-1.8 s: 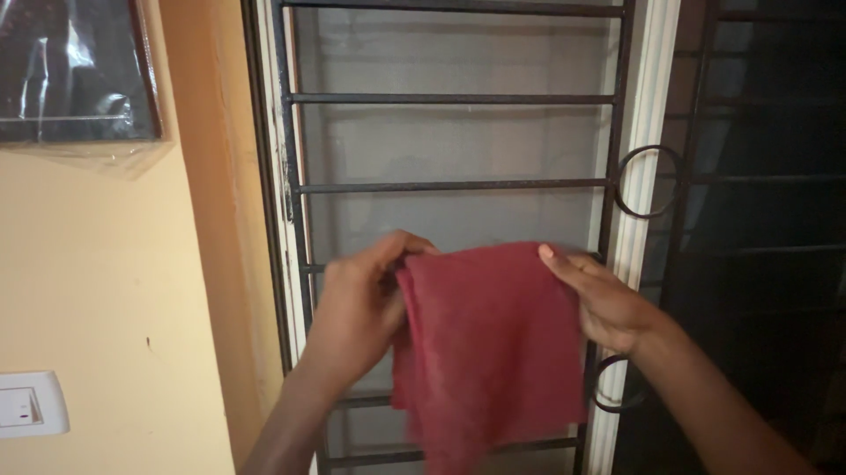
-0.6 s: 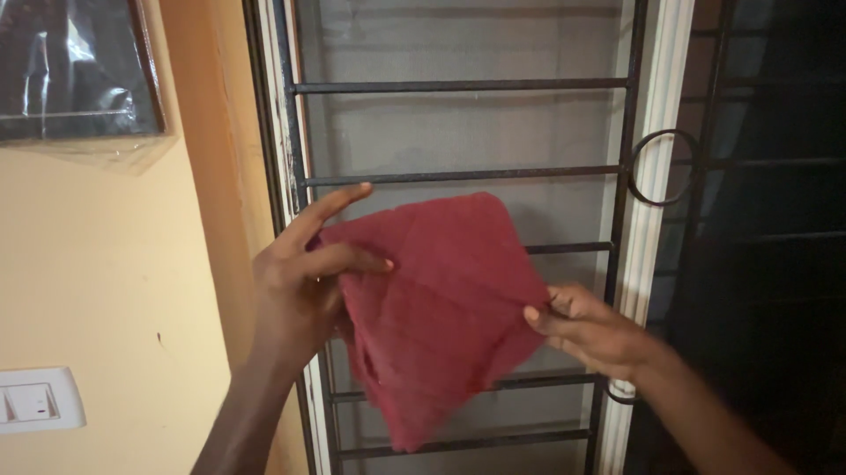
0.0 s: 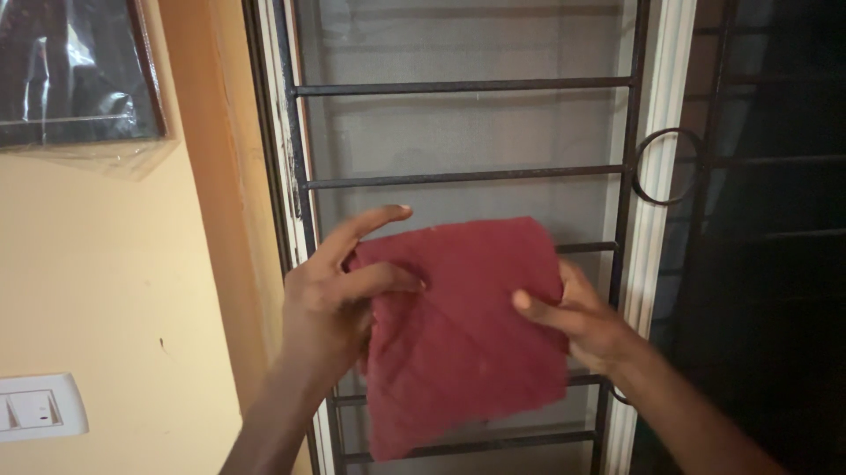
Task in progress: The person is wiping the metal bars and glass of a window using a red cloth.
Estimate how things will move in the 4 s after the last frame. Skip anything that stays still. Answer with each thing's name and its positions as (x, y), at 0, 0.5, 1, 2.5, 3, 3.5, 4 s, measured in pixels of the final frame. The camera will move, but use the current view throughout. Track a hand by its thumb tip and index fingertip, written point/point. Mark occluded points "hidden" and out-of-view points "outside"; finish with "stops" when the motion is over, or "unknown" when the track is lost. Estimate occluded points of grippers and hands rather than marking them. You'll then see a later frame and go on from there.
red cloth: (460, 327) (480, 324) (503, 295) (495, 305) (499, 310) (504, 312) (554, 294)
left hand: (378, 284)/(416, 279) (400, 278)/(394, 234) (458, 299)/(436, 261) (439, 287)/(430, 261) (441, 294)/(421, 250) (437, 282)/(439, 276) (362, 250)/(329, 234)
right hand: (514, 300)/(501, 262) (514, 281)/(515, 253) (533, 263)/(542, 239) (532, 293)/(517, 281) (522, 303)/(523, 295) (539, 297)/(527, 287) (585, 293)/(582, 273)

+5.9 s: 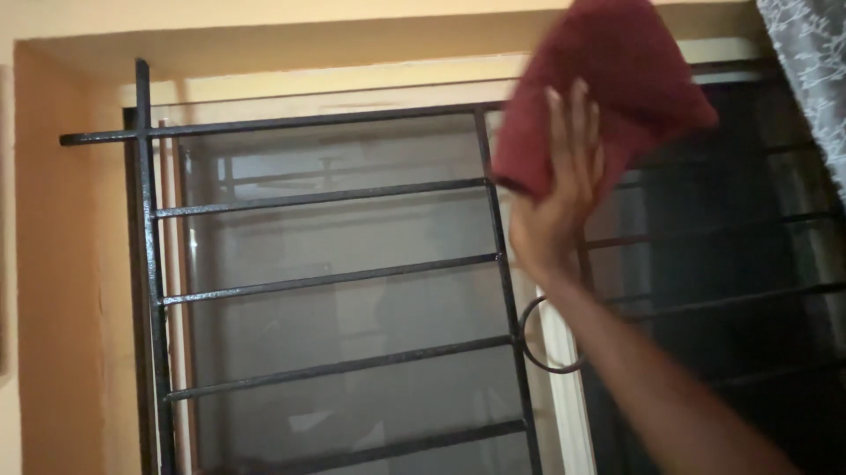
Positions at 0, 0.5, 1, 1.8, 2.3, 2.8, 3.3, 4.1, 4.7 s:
red cloth: (598, 92) (517, 111) (576, 148) (702, 148) (656, 133) (629, 180) (634, 247) (606, 294) (604, 331)
right hand: (525, 164)/(547, 101) (504, 181)/(478, 117) (570, 191)/(537, 143) (697, 163)/(688, 115) (659, 170)/(632, 117) (625, 234)/(580, 190) (634, 317)/(585, 260) (604, 367)/(560, 300) (609, 421)/(555, 345)

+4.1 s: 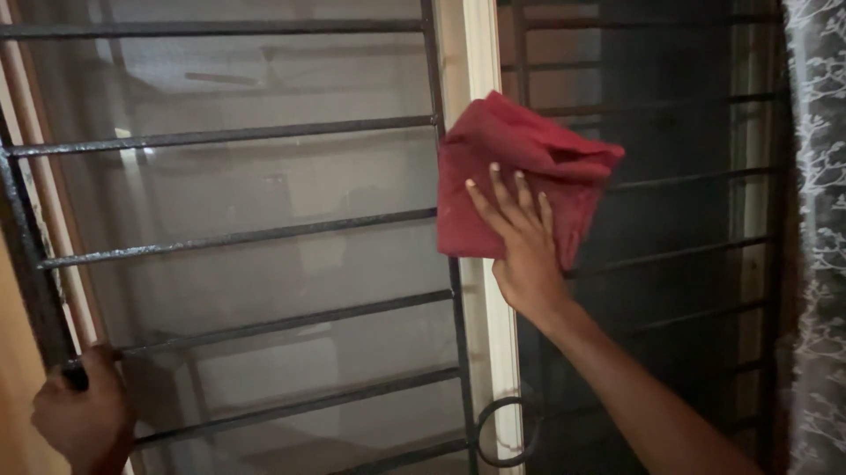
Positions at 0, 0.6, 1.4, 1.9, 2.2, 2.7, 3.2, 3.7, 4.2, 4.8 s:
red cloth: (521, 179) (515, 217) (525, 174) (483, 190) (477, 171) outside outside (423, 89) (430, 206) (446, 294)
left hand: (95, 360)/(117, 365) (84, 354)/(104, 372) (81, 352)/(98, 367) (76, 345)/(91, 369) (76, 349)/(90, 361) unknown
right hand: (508, 253)/(472, 184) (507, 300)/(466, 231) (491, 239)/(482, 163) (453, 268)/(428, 186) (438, 247)/(428, 156) (417, 72)/outside (417, 62)/outside (432, 158)/(374, 102) (439, 279)/(381, 220) (448, 368)/(398, 308)

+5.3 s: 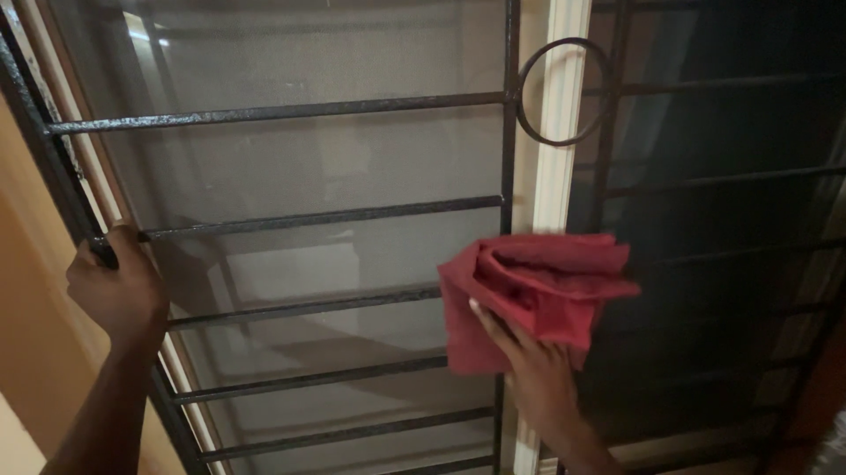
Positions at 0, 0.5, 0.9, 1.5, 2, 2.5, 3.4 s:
red cloth: (531, 301) (540, 377) (572, 365) (570, 363) (559, 415) (541, 422) (454, 401)
left hand: (115, 234)/(138, 262) (123, 233)/(149, 258) (123, 250)/(141, 265) (106, 247)/(133, 252) (122, 249)/(145, 268) (118, 255)/(142, 263) (97, 253)/(116, 284)
right hand: (506, 372)/(474, 304) (514, 431)/(496, 386) (534, 409)/(535, 355) (532, 421)/(526, 351) (512, 460)/(513, 395) (499, 461)/(508, 405) (412, 438)/(429, 363)

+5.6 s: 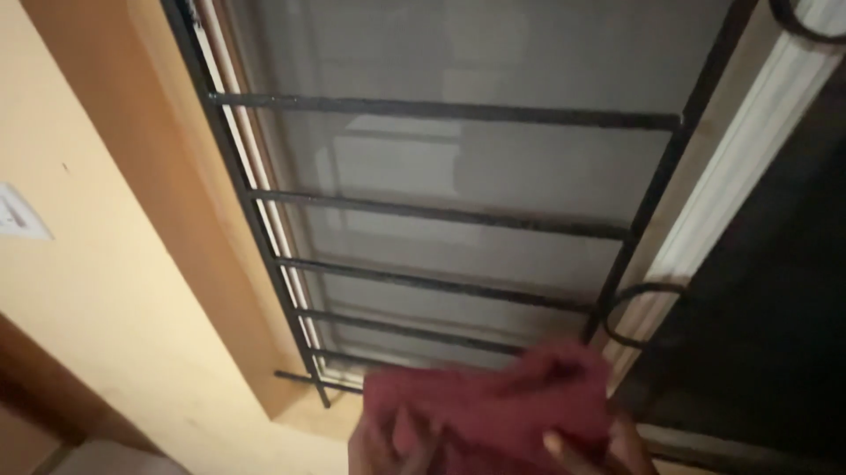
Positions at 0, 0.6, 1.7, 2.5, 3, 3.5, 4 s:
red cloth: (486, 420) (447, 343) (217, 357) (372, 298) (476, 318) (518, 328) (521, 369)
left hand: (443, 434)/(419, 388) (500, 463)/(463, 388) (336, 374)/(307, 343) (399, 347)/(400, 279) (484, 365)/(513, 308) (539, 388)/(564, 329) (538, 413)/(562, 380)
right hand: (556, 446)/(568, 399) (491, 346)/(482, 335) (666, 192)/(697, 162) (671, 159)/(659, 209) (659, 155)/(653, 206) (654, 156)/(651, 198) (644, 155)/(636, 206)

